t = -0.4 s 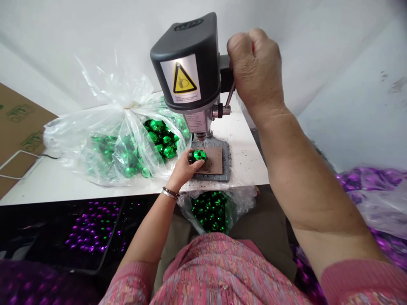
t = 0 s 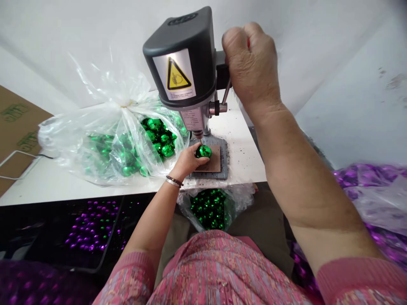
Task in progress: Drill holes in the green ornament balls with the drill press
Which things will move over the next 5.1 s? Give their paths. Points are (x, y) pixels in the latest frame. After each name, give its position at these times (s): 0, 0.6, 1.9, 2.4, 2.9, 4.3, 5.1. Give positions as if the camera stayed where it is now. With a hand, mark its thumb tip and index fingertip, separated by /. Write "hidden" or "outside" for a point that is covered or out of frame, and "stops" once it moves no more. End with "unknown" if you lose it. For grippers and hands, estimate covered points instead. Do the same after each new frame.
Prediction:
drill press feed lever with red knob: (228, 86) (230, 117) (229, 131) (223, 108) (226, 107) (233, 101) (229, 87)
shiny green ornament ball: (203, 152) (204, 153) (204, 153) (203, 155) (206, 203) hidden hidden
left hand: (206, 159)/(202, 145) (208, 160)/(203, 144) (208, 161)/(202, 144) (207, 163)/(203, 146) (186, 176)/(187, 163) (202, 157)/(199, 148) (208, 160)/(202, 143)
right hand: (227, 28)/(239, 54) (224, 119)/(231, 121) (226, 140)/(223, 138) (230, 99)/(229, 109) (231, 86)/(232, 101) (219, 88)/(228, 99) (223, 39)/(247, 60)

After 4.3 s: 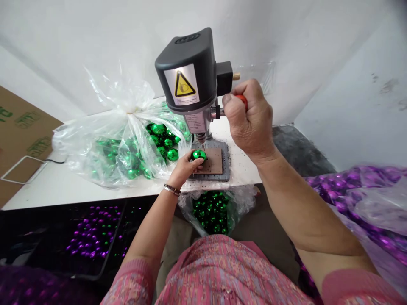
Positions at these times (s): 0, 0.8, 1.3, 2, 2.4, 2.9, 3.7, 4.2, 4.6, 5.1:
drill press feed lever with red knob: (233, 105) (229, 93) (230, 125) (229, 130) (226, 111) (225, 112) (225, 108) (228, 91) stops
shiny green ornament ball: (198, 157) (206, 155) (207, 156) (207, 156) (205, 158) hidden hidden hidden hidden hidden
shiny green ornament ball: (173, 154) (173, 154) (173, 154) (173, 154) (173, 154) (173, 155) (176, 162) (195, 159) (199, 157) (205, 156)
left hand: (204, 158)/(201, 150) (211, 162)/(204, 146) (211, 163)/(206, 146) (211, 163)/(205, 147) (210, 165)/(204, 149) (175, 163)/(176, 156) (167, 163)/(174, 160) (198, 161)/(195, 153) (205, 160)/(198, 151) (210, 162)/(204, 147)
right hand: (220, 94)/(228, 104) (223, 53)/(244, 70) (226, 128)/(225, 130) (227, 140)/(223, 141) (229, 101)/(228, 113) (230, 98)/(231, 108) (227, 88)/(231, 101) (225, 47)/(226, 72) (224, 47)/(232, 69) (226, 45)/(233, 70)

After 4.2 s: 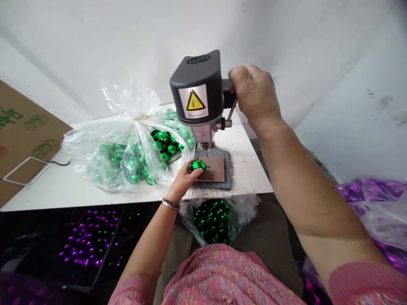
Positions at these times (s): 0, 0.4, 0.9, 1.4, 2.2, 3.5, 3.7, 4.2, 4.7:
drill press feed lever with red knob: (233, 105) (234, 107) (234, 106) (236, 131) (234, 141) (231, 118) (231, 119) (232, 120) (233, 114)
shiny green ornament ball: (198, 166) (202, 164) (208, 163) (209, 164) (210, 164) hidden hidden hidden hidden
shiny green ornament ball: hidden hidden hidden hidden hidden hidden hidden (178, 172) (197, 171)
left hand: (202, 169)/(198, 160) (208, 167)/(201, 158) (213, 169)/(207, 155) (213, 170)/(209, 155) (214, 171)/(208, 155) (164, 158)/(164, 155) (169, 161)/(164, 153) (170, 171)/(183, 163) (203, 174)/(196, 162)
right hand: (232, 68)/(233, 89) (231, 67)/(238, 87) (233, 67)/(239, 88) (230, 137)/(233, 138) (233, 151)/(230, 150) (233, 102)/(236, 110) (233, 102)/(237, 110) (231, 104)/(235, 112) (229, 86)/(243, 100)

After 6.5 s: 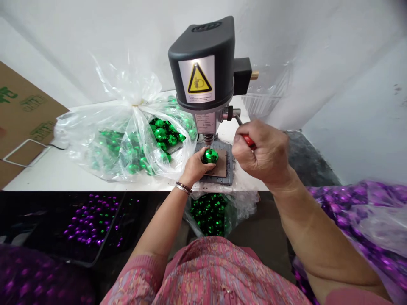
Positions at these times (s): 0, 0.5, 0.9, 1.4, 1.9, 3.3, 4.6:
drill press feed lever with red knob: (243, 129) (240, 133) (240, 112) (240, 109) (240, 109) hidden (243, 124)
shiny green ornament ball: (211, 157) (210, 156) (209, 157) (209, 227) hidden hidden hidden
shiny green ornament ball: hidden hidden hidden hidden hidden (200, 160) (210, 156)
left hand: (214, 164)/(210, 148) (214, 165)/(209, 147) (213, 166)/(209, 149) (187, 174)/(191, 162) (164, 165)/(164, 154) (204, 165)/(198, 152) (214, 165)/(212, 151)
right hand: (238, 134)/(236, 141) (236, 144)/(233, 147) (244, 106)/(243, 119) (247, 86)/(247, 101) (245, 89)/(245, 102) unknown

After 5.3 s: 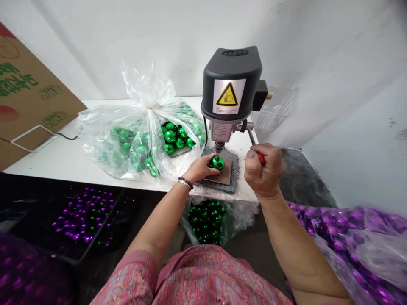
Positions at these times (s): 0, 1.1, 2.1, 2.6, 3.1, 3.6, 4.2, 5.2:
drill press feed lever with red knob: (254, 143) (258, 123) (265, 120) (262, 108) (261, 109) (263, 108) (267, 116) (253, 144)
shiny green ornament ball: hidden hidden (205, 168) (207, 174) (209, 161) (214, 160) (216, 163) (217, 163)
left hand: (220, 173)/(218, 156) (176, 153)/(180, 149) (205, 171)/(205, 159) (204, 170)/(209, 167) (212, 162)/(203, 156) (218, 166)/(210, 156) (222, 170)/(218, 155) (220, 171)/(216, 154)
right hand: (250, 153)/(248, 152) (268, 109)/(268, 117) (269, 99)/(273, 114) (272, 65)/(270, 86) (273, 63)/(267, 87) (273, 64)/(269, 86) (266, 99)/(275, 111) (248, 156)/(246, 156)

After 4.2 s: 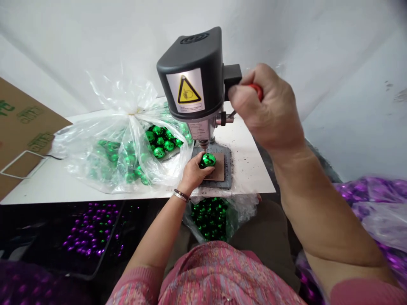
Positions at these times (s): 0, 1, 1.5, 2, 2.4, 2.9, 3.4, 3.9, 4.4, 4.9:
drill press feed lever with red knob: (238, 107) (233, 139) (231, 118) (232, 119) (233, 119) (235, 100) (235, 98) (235, 100) (236, 123) (234, 134)
shiny green ornament ball: (207, 161) (209, 161) (205, 169) hidden hidden hidden hidden hidden hidden hidden
shiny green ornament ball: hidden hidden hidden hidden (174, 148) (191, 170) (199, 161) (207, 161) stops
left hand: (213, 168)/(208, 152) (213, 168)/(206, 152) (209, 179)/(207, 161) (167, 149)/(166, 141) (177, 151)/(173, 143) (190, 176)/(192, 163) (205, 164)/(202, 157) (211, 168)/(207, 151) stops
right hand: (233, 88)/(246, 100) (231, 152)/(228, 153) (237, 98)/(239, 111) (237, 107)/(238, 113) (235, 110)/(236, 116) (237, 60)/(240, 82) (237, 48)/(235, 74) (237, 45)/(235, 74) (234, 122)/(240, 126) (228, 144)/(230, 146)

